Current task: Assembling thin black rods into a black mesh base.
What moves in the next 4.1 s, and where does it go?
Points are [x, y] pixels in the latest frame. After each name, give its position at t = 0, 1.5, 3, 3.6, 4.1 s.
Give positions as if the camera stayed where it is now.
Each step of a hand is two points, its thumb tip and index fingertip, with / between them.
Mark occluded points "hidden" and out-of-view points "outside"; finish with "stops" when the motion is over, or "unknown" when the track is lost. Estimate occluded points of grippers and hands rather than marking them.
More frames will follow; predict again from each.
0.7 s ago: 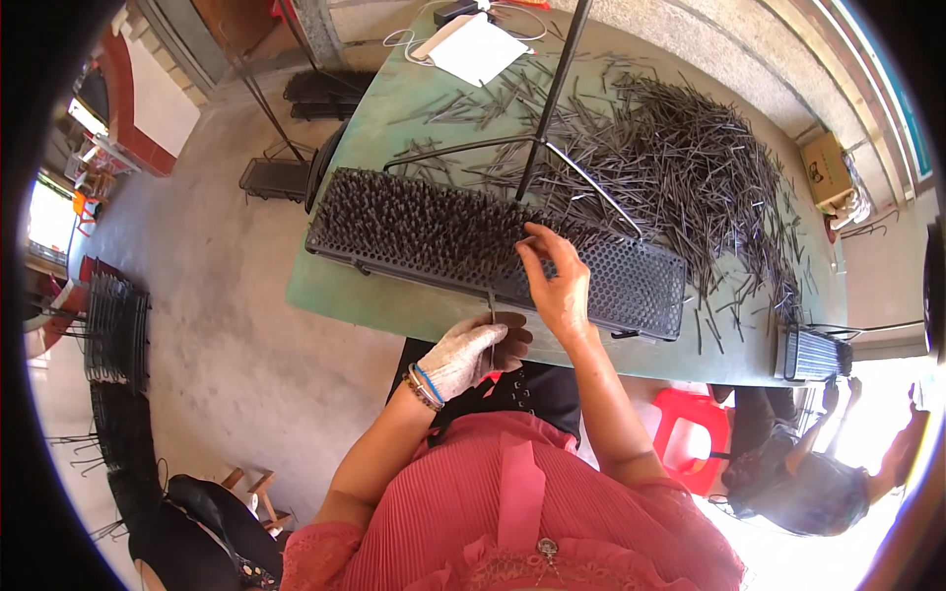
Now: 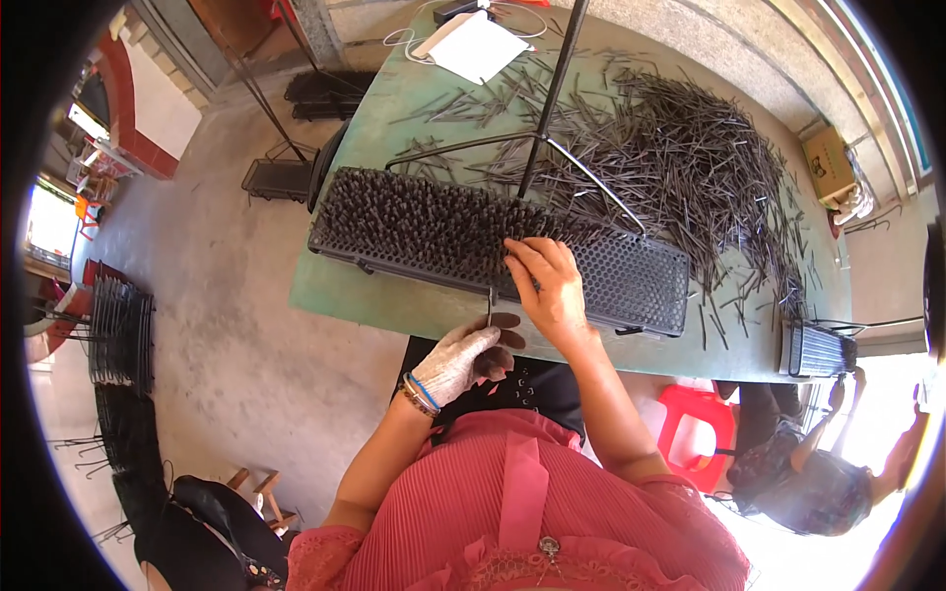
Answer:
bunch of thin black rods: hidden hidden [591, 130] [612, 99] [619, 103]
left hand: [494, 330]/[513, 326] [501, 306]/[510, 292] [600, 179]/[583, 126] [620, 120]/[611, 106] [633, 115]/[614, 82]
right hand: [511, 262]/[514, 239] [653, 277]/[662, 267] [688, 326]/[691, 321] stops

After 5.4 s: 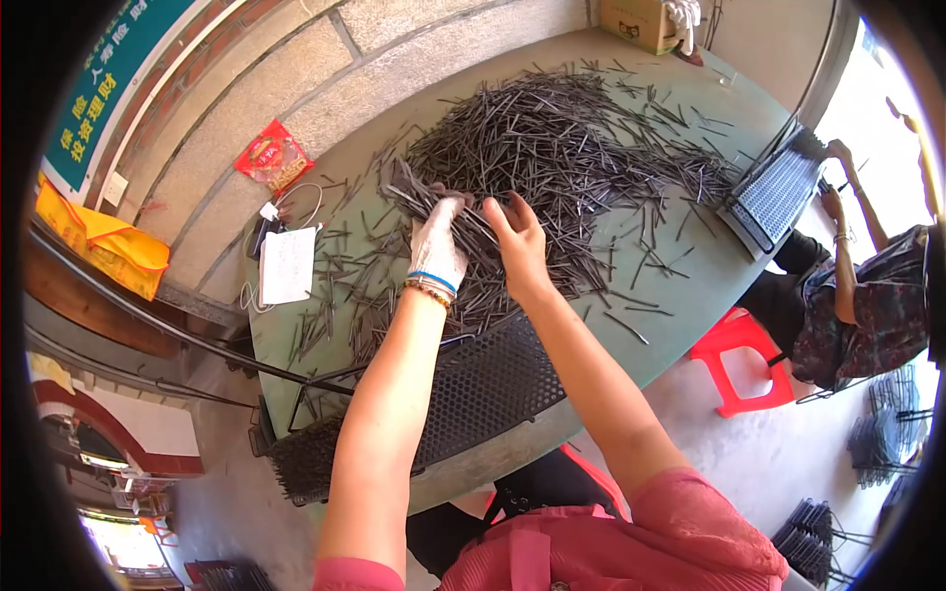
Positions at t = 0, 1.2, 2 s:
bunch of thin black rods: [446, 214] [424, 202] [457, 309]
left hand: [456, 199]/[444, 188] [446, 215]/[430, 191] [476, 348]/[479, 321]
right hand: [489, 205]/[509, 195] [458, 219]/[450, 204] [464, 200]/[457, 211]

